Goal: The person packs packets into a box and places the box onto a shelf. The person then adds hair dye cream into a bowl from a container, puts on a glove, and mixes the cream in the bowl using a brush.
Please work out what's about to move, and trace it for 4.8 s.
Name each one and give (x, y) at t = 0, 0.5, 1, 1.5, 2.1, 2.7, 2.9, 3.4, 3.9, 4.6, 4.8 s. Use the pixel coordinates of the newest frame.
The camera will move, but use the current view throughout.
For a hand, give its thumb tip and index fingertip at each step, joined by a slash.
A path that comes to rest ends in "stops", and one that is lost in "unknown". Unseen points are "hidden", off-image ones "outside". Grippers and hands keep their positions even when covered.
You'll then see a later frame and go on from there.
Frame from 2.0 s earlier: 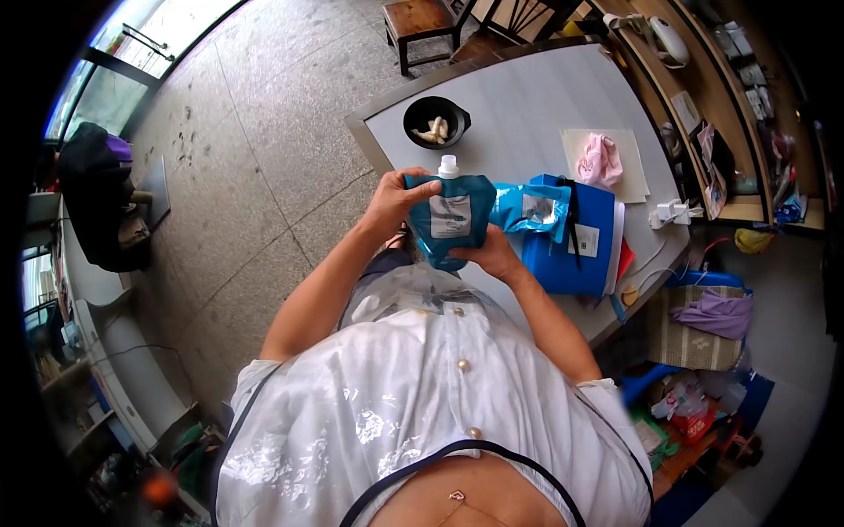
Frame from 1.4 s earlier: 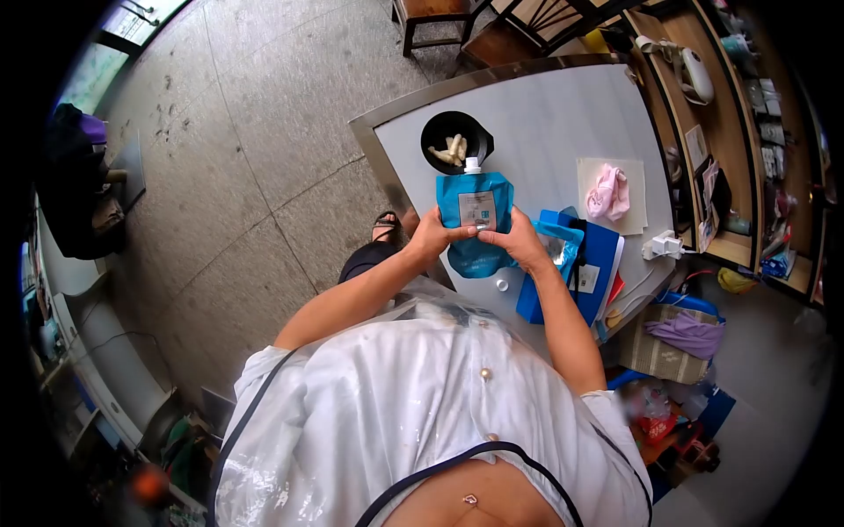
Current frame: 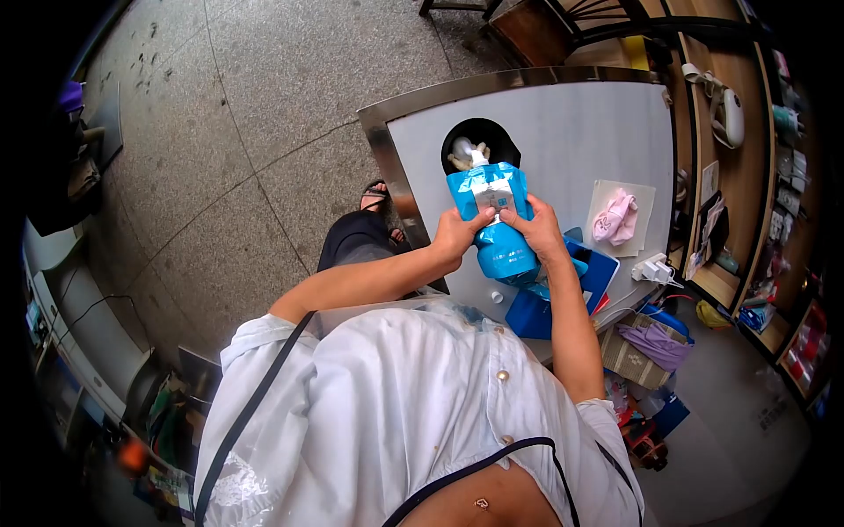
left hand: (492, 212)/(489, 210) (501, 213)/(496, 208) (496, 216)/(496, 216) (485, 199)/(487, 205) (492, 205)/(491, 204) (494, 195)/(494, 203) (480, 190)/(482, 202) (484, 194)/(482, 206) (480, 184)/(479, 199) (494, 191)/(483, 186) (491, 201)/(480, 193)
right hand: (502, 212)/(504, 200) (507, 217)/(513, 200) (507, 229)/(513, 213) (500, 213)/(502, 203) (508, 220)/(513, 202) (512, 217)/(517, 210) (499, 217)/(508, 214) (502, 219)/(507, 214) (499, 213)/(506, 213) (521, 296)/(528, 286) (483, 309)/(504, 302)

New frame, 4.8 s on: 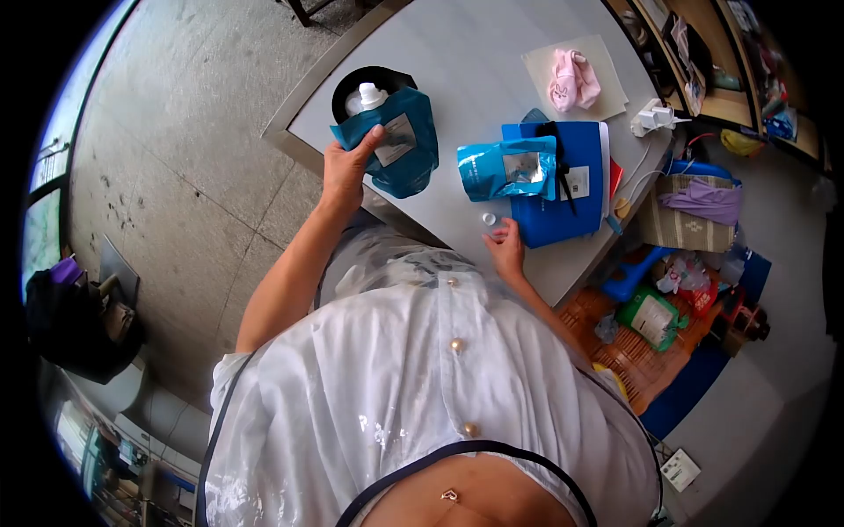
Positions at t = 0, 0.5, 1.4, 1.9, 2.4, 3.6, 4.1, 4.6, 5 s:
blue pouch with white spout: (393, 142) (445, 195) (452, 272) (452, 280) (452, 316) (449, 314) (439, 298) (459, 287) (482, 269)
blue pouch with black cap: (508, 170) (508, 170) (508, 170) (508, 170) (508, 170) (508, 170) (508, 170) (511, 159) (510, 221)
small white screw cap: (489, 219) (514, 185) (519, 282) (506, 283) (497, 320) (492, 331) (476, 309) (465, 273) (500, 262)
left hand: (376, 128)/(377, 129) (438, 191)/(434, 170) (464, 279)/(453, 246) (471, 285)/(450, 263) (469, 314)/(450, 293) (463, 312)/(448, 292) (442, 291)/(437, 280) (449, 286)/(442, 282) (480, 273)/(477, 266)
right hand: (483, 236)/(502, 220) (502, 191)/(512, 178) (526, 274)/(517, 262) (503, 272)/(524, 255) (502, 311)/(509, 284) (492, 320)/(495, 301) (479, 298)/(485, 288) (504, 181)/(503, 164) (494, 233)/(489, 220)

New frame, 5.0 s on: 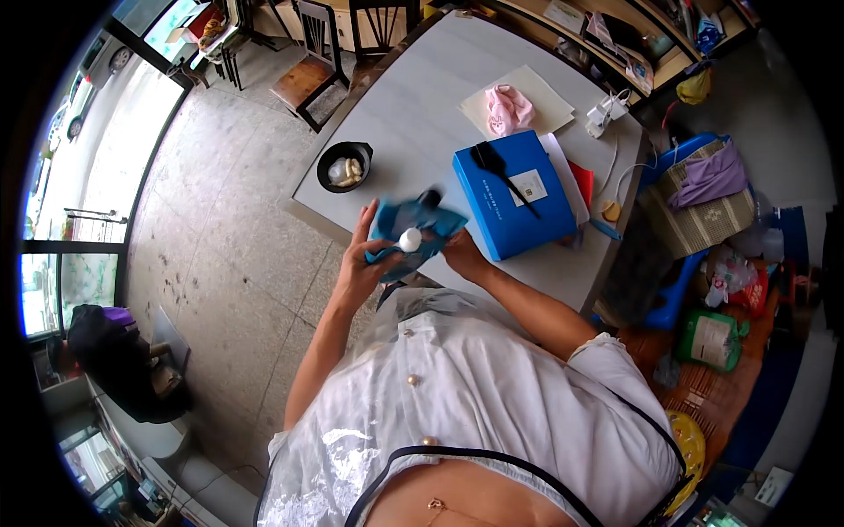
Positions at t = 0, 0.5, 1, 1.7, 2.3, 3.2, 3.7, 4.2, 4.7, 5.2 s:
blue pouch with white spout: (401, 253) (371, 286) (334, 279) (438, 256) (557, 337) (584, 281) (552, 223) (511, 235) (467, 269) hidden
blue pouch with black cap: (435, 221) (387, 252) (336, 241) (436, 217) (579, 313) (595, 229) (559, 160) (506, 178) (459, 237) hidden
small white screw cap: (410, 240) (374, 256) (328, 253) (460, 226) (587, 333) (643, 244) (606, 173) (538, 174) (426, 245) hidden
black hair dye brush: (505, 179) (499, 172) (367, 164) (364, 172) stops
blue cardboard box: (516, 195) (516, 195) (516, 195) (516, 195) (509, 195) (493, 243) (466, 247) (445, 253) (480, 265) (500, 271)
left hand: (400, 256)/(396, 251) (365, 272)/(363, 274) (325, 269)/(325, 271) (439, 243)/(438, 238) (542, 220)/(567, 199) (529, 271)/(536, 268) (497, 295)/(512, 288) (447, 289)/(445, 281) (440, 303)/(443, 297) (436, 303)/(446, 294)
right hand: (425, 235)/(421, 228) (518, 197)/(520, 185) (378, 182)/(383, 177) (448, 257)/(451, 246) (564, 345)/(569, 340) (609, 279)/(615, 258) (577, 218)/(583, 196) (529, 223)/(530, 213) (473, 256)/(484, 253) (467, 290)/(471, 291)

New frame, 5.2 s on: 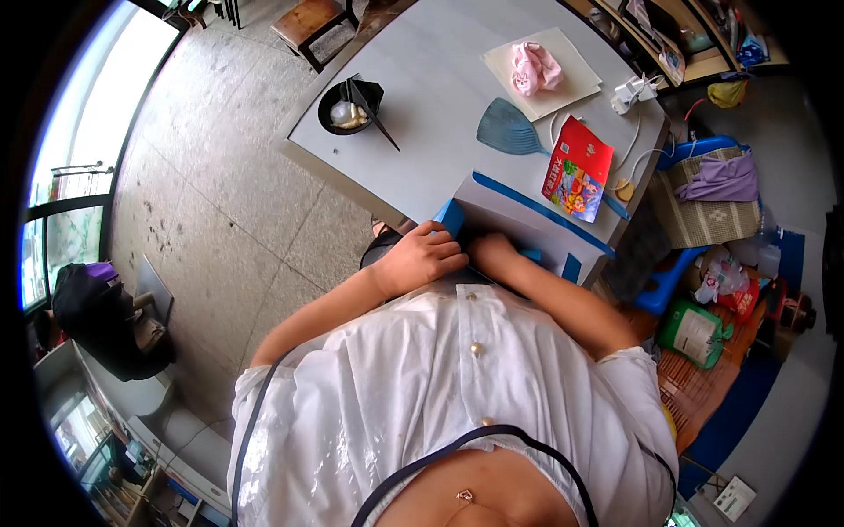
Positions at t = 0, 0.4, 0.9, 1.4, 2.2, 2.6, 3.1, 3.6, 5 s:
blue cardboard box: (517, 240) (508, 237) (512, 238) (503, 240) (499, 244) (487, 246) (465, 236) (455, 234) (68, 259)
left hand: (448, 268)/(459, 260) (447, 261)/(457, 252) (466, 228)/(457, 170) (475, 223)/(486, 183) (458, 252)/(497, 219) (467, 262)/(500, 223) (392, 169)/(381, 147) (317, 269)/(310, 261) (75, 310)/(77, 296)
right hand: (475, 252)/(477, 253) (471, 251)/(470, 238) (564, 263)/(571, 230) (537, 283)/(546, 244) (508, 294)/(512, 262) (505, 293)/(500, 263) (504, 288)/(500, 262) (499, 283)/(508, 223) (94, 230)/(84, 201)

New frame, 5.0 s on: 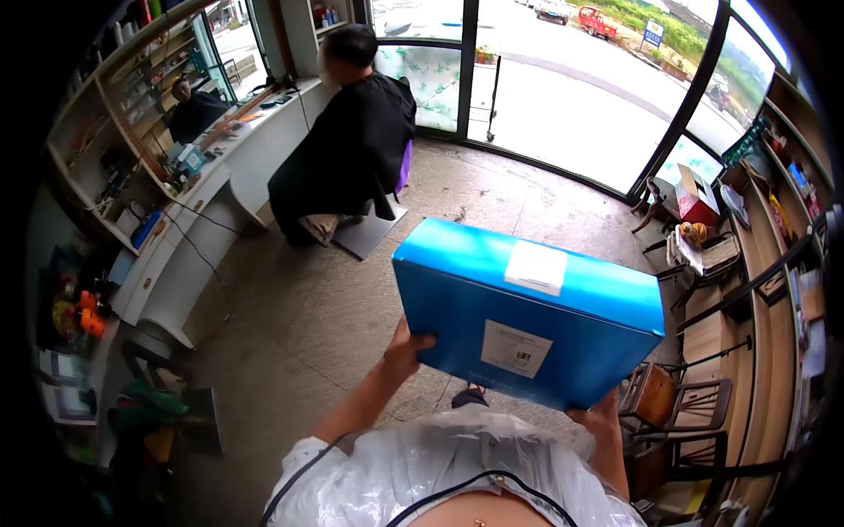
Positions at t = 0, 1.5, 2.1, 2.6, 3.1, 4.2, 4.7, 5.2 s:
blue cardboard box: (525, 320) (462, 21) outside outside outside outside outside outside
left hand: (434, 340)/(442, 303) (432, 38)/(437, 42) (393, 35)/(392, 37) (360, 38)/(359, 38) (317, 8)/(303, 14) outside outside outside
right hand: (560, 415)/(593, 357) (490, 16)/(487, 15) outside outside outside outside stops

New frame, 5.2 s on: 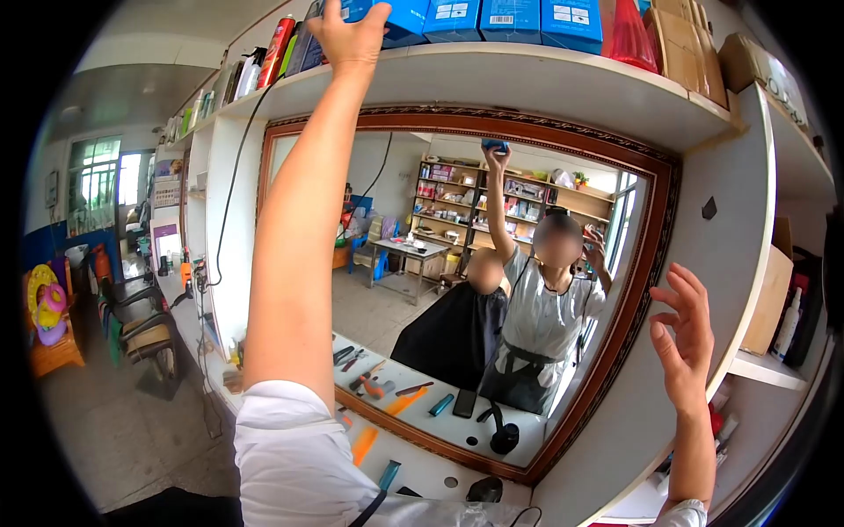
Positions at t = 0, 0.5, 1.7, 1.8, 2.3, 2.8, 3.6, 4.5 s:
blue cardboard box: (385, 18) outside hidden hidden hidden hidden hidden hidden
left hand: (379, 7)/outside (414, 21)/outside (487, 521)/(453, 487) outside unknown
right hand: (656, 326)/(672, 276) (661, 327)/(681, 275) (648, 374)/(655, 341) (625, 384)/(625, 354) unknown

